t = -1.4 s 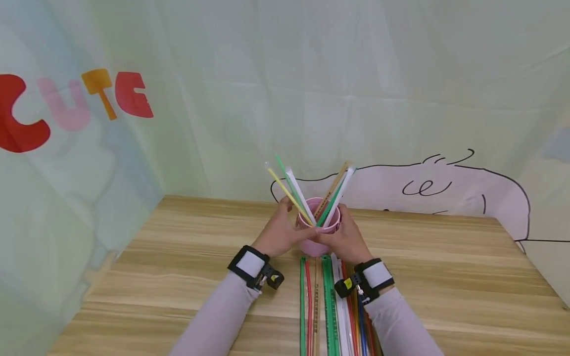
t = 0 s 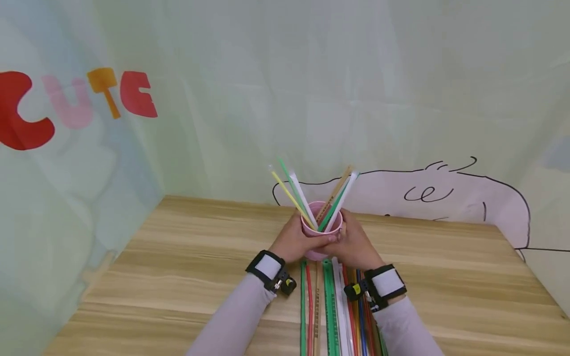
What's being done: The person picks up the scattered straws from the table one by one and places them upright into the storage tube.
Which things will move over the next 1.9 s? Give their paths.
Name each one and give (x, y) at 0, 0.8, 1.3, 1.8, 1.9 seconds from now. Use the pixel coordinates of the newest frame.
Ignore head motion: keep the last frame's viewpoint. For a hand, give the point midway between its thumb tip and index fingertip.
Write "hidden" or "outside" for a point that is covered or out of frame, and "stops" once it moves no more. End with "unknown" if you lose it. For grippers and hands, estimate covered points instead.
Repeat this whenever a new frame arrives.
thin green straw: hidden (374, 303) (377, 305) (389, 299) (392, 290)
right hand: (311, 224) (360, 271) (360, 281) (370, 271) (375, 265)

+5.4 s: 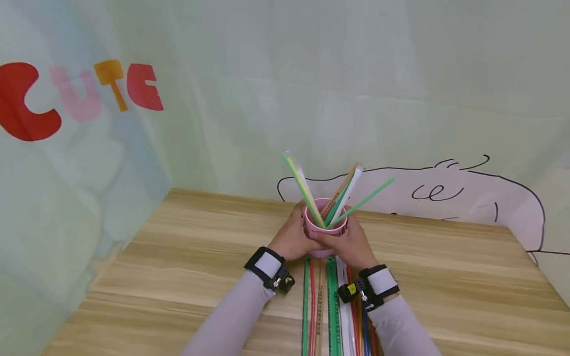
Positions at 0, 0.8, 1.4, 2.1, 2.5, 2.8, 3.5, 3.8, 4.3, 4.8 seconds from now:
green paper-wrapped straw: (305, 305) (306, 308) (297, 301) (287, 231) (284, 188) (299, 198) (306, 210) stops
left hand: (309, 220) (297, 260) (290, 253) (264, 183) (254, 158) (270, 168) (284, 184) (291, 192) (313, 212) (327, 217)

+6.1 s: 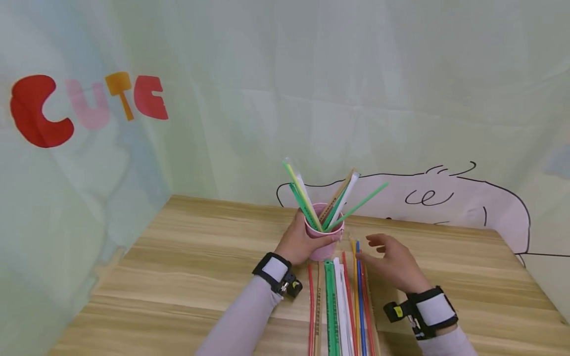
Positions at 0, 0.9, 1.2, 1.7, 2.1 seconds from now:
brown paper-wrapped straw: (372, 309) (372, 309) (375, 306) (394, 287) (400, 227)
right hand: (349, 245) (355, 283) (357, 285) (381, 259) (396, 214)

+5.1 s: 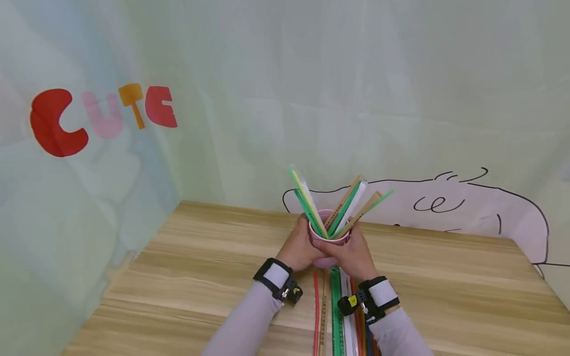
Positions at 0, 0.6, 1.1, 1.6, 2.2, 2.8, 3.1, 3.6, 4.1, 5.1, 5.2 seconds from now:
red straw: (317, 315) (317, 315) (316, 320) (308, 321) (293, 294) (289, 241) (282, 205) (290, 200) (303, 211) stops
left hand: (317, 230) (301, 258) (307, 284) (303, 281) (282, 243) (264, 195) (247, 174) (260, 180) (281, 197) (328, 225) (330, 226)

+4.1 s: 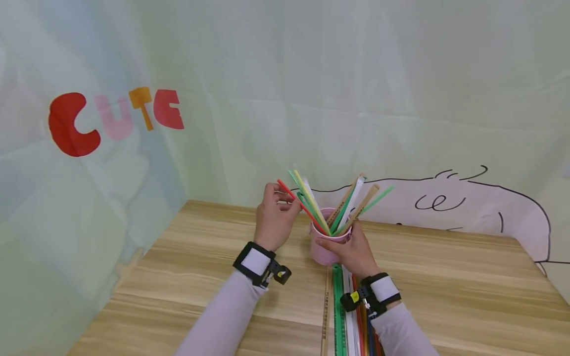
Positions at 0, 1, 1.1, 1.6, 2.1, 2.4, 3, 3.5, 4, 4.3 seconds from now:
red straw: hidden hidden hidden hidden hidden (374, 312) (374, 312) (380, 305) (388, 296) (397, 271)
left hand: (283, 195) (329, 223) (331, 224) (330, 223) stops
right hand: (314, 225) (318, 226) (318, 227) (319, 228) (319, 229) (338, 234) (359, 280) (359, 284) (373, 267) (392, 239)

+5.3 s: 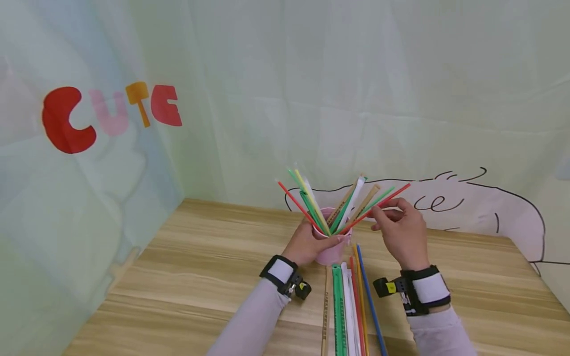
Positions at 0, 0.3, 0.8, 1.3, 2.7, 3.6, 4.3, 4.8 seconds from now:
red straw: (374, 208) (363, 213) stops
brown printed paper-wrapped straw: (325, 312) (325, 312) (325, 312) (325, 312) (325, 312) (319, 318) (287, 310) (291, 258)
left hand: (327, 222) (327, 222) (327, 222) (330, 224) (315, 274) (312, 286) (287, 287) (276, 233)
right hand: (364, 207) (350, 215) (337, 223) (319, 228) (313, 229) stops

